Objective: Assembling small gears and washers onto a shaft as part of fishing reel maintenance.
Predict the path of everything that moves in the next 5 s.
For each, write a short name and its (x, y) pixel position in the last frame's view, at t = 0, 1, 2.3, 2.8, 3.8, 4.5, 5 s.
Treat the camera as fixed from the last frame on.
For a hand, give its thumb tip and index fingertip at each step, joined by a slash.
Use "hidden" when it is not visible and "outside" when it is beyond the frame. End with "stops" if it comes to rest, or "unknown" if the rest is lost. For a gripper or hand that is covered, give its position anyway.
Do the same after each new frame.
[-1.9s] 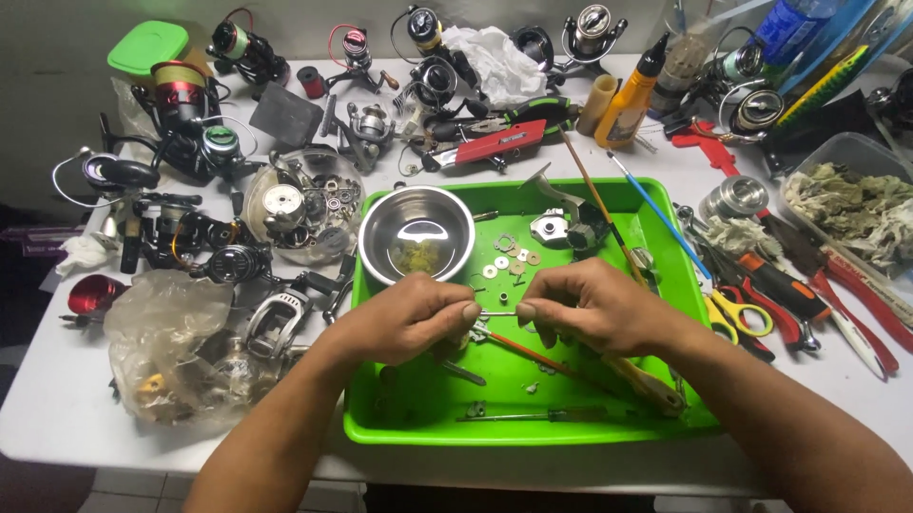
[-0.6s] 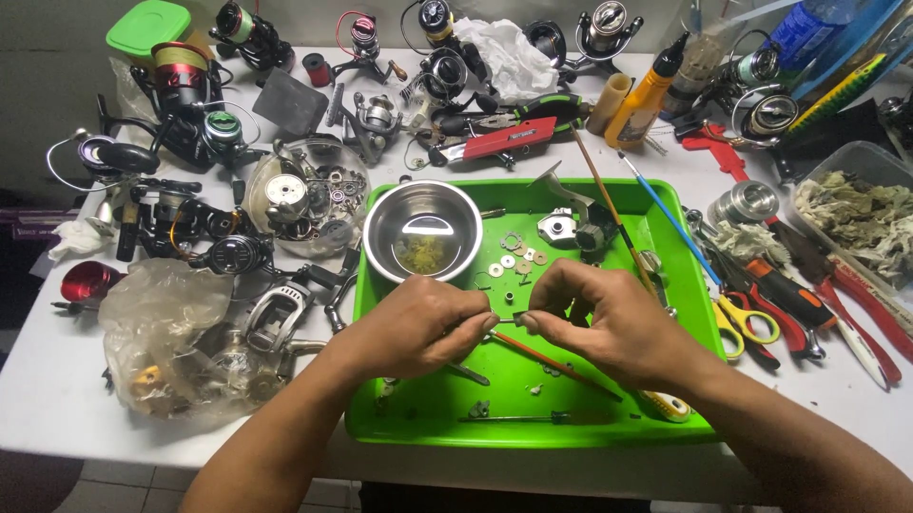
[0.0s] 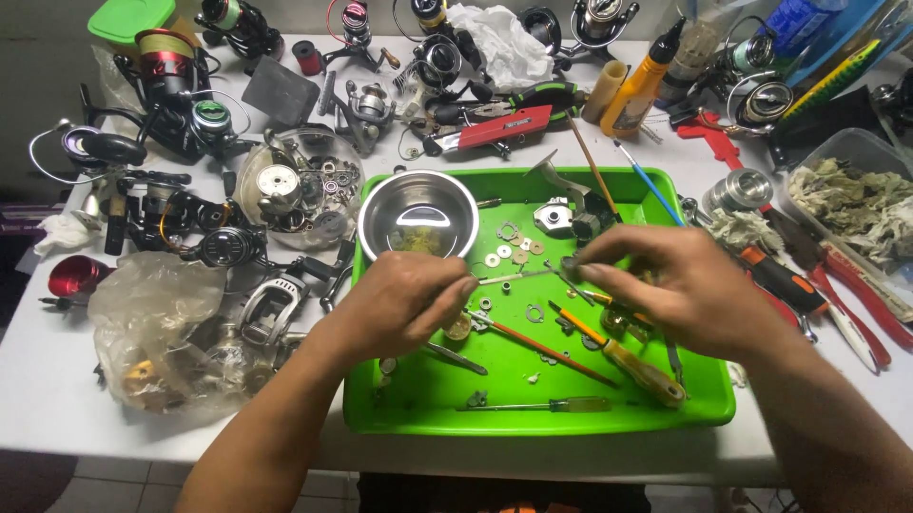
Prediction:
thin metal reel shaft: (506, 278) (442, 189) (463, 253) (546, 326) (513, 371) (569, 371) (548, 319)
small dark gray sandpaper piece: (571, 268) (581, 222) hidden (522, 300) (543, 356) (535, 326) hidden
left hand: (466, 291)/(450, 310) (408, 219)/(411, 254) (457, 247)/(465, 280) (508, 319)/(519, 321) (525, 368)/(527, 339) (525, 357)/(526, 337) (512, 325)/(514, 327)
right hand: (587, 281)/(571, 275) (590, 244)/(586, 227) (605, 252)/(602, 249) (533, 303)/(533, 307) (557, 356)/(576, 378) (542, 338)/(529, 305) (586, 253)/(591, 243)

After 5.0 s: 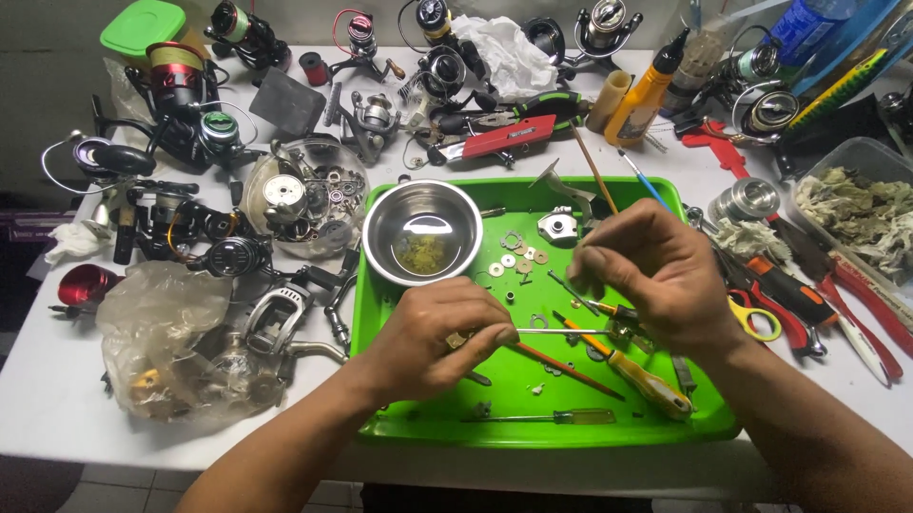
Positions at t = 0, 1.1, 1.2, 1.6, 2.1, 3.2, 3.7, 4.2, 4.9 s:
thin metal reel shaft: (549, 331) (519, 309) (521, 311) (520, 313) (521, 310) (521, 319) (532, 311) stops
left hand: (513, 336)/(515, 337) (504, 316)/(501, 314) (501, 310)/(505, 315) (501, 307)/(506, 314) (496, 303)/(492, 321) (503, 312)/(492, 336) (512, 317)/(520, 316) (510, 312)/(521, 317) (506, 327)/(522, 317)
right hand: (587, 265)/(592, 255) (532, 319)/(539, 311) (536, 315)/(535, 320) (534, 313)/(537, 331) (535, 307)/(534, 332) (531, 320)/(539, 340) (537, 317)/(543, 335) (543, 313)/(543, 334) (553, 276)/(537, 283)

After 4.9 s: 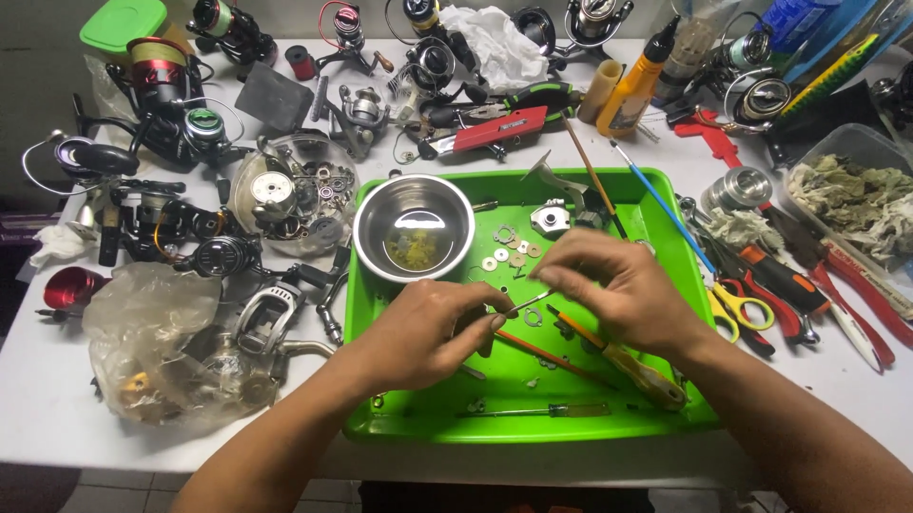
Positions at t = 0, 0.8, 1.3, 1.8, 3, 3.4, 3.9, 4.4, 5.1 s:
thin metal reel shaft: (524, 305) (513, 288) (517, 297) (530, 290) (533, 290) (530, 295) (524, 311) (526, 312) (539, 297)
left hand: (499, 322)/(515, 312) (504, 321)/(509, 321) (514, 353)/(519, 339) (539, 324)/(542, 318) (532, 328)/(536, 314) (535, 330)/(535, 317) (537, 342)/(537, 330) (530, 336)/(539, 331) (517, 320)/(531, 327)
right hand: (545, 270)/(530, 277) (516, 309)/(514, 305) (520, 298)/(519, 299) (527, 296)/(527, 286) (534, 274)/(533, 277) (532, 272)/(529, 277) (521, 293)/(525, 289) (526, 294)/(530, 294) (539, 298)/(532, 299)

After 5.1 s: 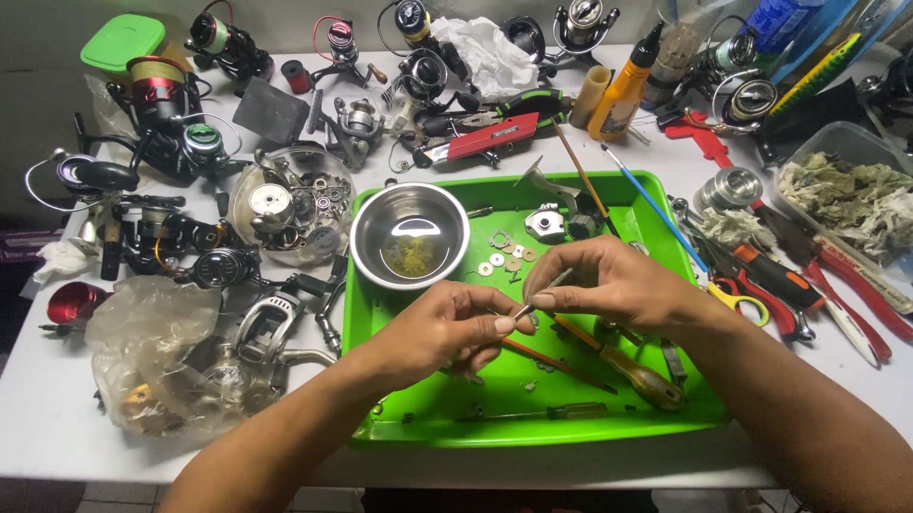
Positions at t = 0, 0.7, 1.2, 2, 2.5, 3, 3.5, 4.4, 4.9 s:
thin metal reel shaft: (534, 302) (533, 307) (533, 306) (530, 309) (523, 318) (521, 314) (518, 318) (513, 311) (519, 308)
left hand: (512, 325)/(526, 331) (510, 324)/(527, 330) (508, 316)/(528, 327) (514, 317)/(530, 320) (507, 321)/(523, 326) (497, 316)/(512, 320) (503, 319)/(516, 323) (502, 309)/(510, 319) (496, 306)/(509, 315)
right hand: (533, 303)/(527, 304) (538, 309)/(530, 308) (536, 303)/(528, 314) (534, 309)/(534, 316) (532, 318)/(533, 328) (536, 311)/(534, 324) (531, 317)/(536, 328) (530, 314)/(540, 322) (530, 304)/(531, 314)

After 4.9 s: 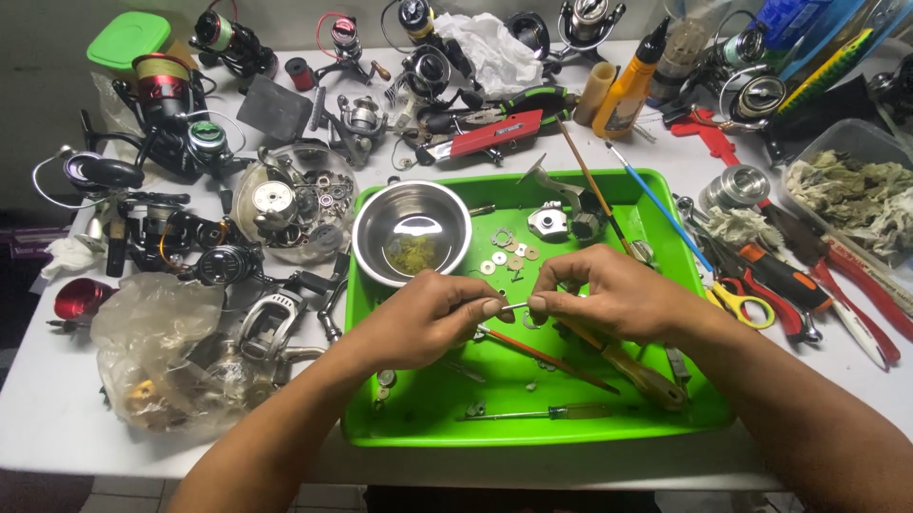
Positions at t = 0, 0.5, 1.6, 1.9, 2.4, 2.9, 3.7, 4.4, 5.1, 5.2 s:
left hand: (496, 303)/(509, 312) (492, 312)/(509, 308) (492, 311)/(514, 312) (490, 307)/(511, 309) (484, 298)/(503, 304) (492, 307)/(504, 315) (491, 301)/(484, 318) (485, 301)/(487, 315) (479, 303)/(483, 311) (476, 301)/(480, 309)
right hand: (531, 301)/(532, 311) (534, 298)/(535, 312) (526, 308)/(547, 324) (524, 304)/(548, 320) stops

